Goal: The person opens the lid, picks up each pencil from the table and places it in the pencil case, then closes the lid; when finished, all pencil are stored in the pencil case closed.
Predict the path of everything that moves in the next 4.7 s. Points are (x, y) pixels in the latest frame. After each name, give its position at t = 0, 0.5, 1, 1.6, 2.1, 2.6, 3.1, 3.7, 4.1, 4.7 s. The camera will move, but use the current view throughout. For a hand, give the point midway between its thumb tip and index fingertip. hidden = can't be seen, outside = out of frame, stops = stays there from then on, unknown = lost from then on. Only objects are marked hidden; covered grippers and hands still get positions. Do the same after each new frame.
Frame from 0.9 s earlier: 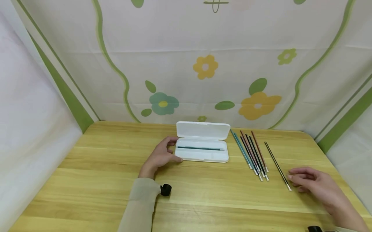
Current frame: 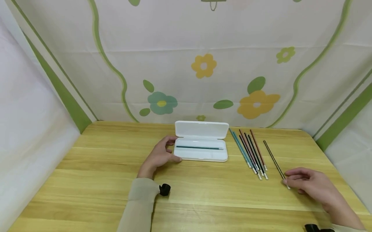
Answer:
dark green pencil: (277, 164) (274, 162) (274, 162) (276, 156) (276, 150) (270, 145) (263, 147) (246, 156) (236, 153) (212, 142)
right hand: (286, 178) (286, 177) (287, 176) (291, 172) (290, 170) (286, 167) (280, 168) (267, 172) (257, 166) (233, 148)

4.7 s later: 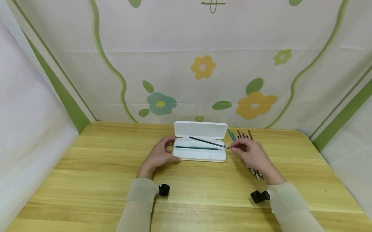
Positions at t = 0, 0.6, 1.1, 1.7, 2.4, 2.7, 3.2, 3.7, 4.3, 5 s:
dark green pencil: (210, 142) (200, 143) stops
red pencil: (251, 135) (251, 135) (251, 135) (251, 135) (251, 135) (251, 135) (251, 135) (251, 135) (251, 135) (261, 147)
right hand: (232, 149) (219, 145) (217, 145) (217, 146) (219, 145) (222, 142) (227, 139) (245, 153) (264, 166) (264, 168)

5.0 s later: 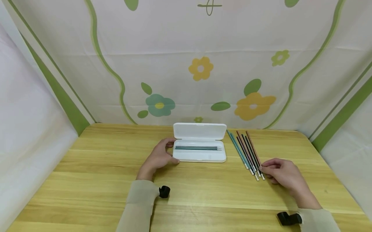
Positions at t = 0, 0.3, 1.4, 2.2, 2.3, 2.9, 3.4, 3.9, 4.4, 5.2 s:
red pencil: (255, 151) (254, 151) (254, 146) (251, 136) (250, 136) (242, 136) (221, 137) (204, 140) (199, 143) (198, 144)
right hand: (263, 169) (263, 169) (266, 166) (264, 160) (263, 160) (258, 158) (243, 150) (228, 143) (221, 143) (220, 144)

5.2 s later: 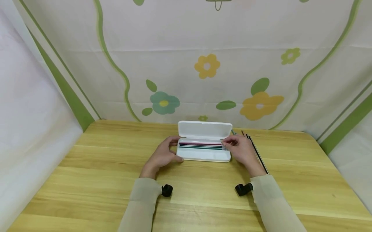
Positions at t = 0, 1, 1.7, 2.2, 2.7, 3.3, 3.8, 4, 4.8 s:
black pencil: (259, 155) (259, 155) (259, 155) (259, 155) (259, 155) (259, 155) (259, 155) (259, 155) (268, 162)
right hand: (225, 144) (224, 145) (224, 145) (226, 143) (234, 141) (257, 155) (269, 168) (269, 169) (268, 173)

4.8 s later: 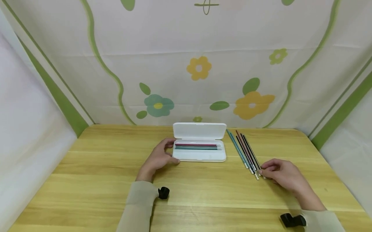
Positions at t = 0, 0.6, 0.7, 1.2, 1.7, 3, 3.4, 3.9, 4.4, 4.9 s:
black pencil: (254, 156) (254, 157) (254, 157) (258, 150) (257, 143) (220, 137) (207, 137) (201, 139) (199, 141) (198, 143)
right hand: (262, 170) (262, 172) (262, 172) (268, 164) (269, 161) (242, 147) (229, 143) (222, 142) (219, 142) (217, 143)

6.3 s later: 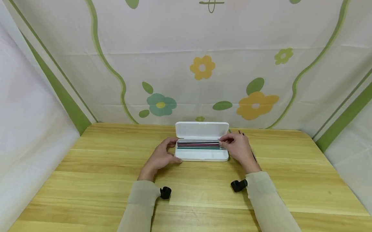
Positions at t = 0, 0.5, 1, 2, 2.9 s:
right hand: (221, 143) (221, 143) (222, 141) (251, 158) (263, 168)

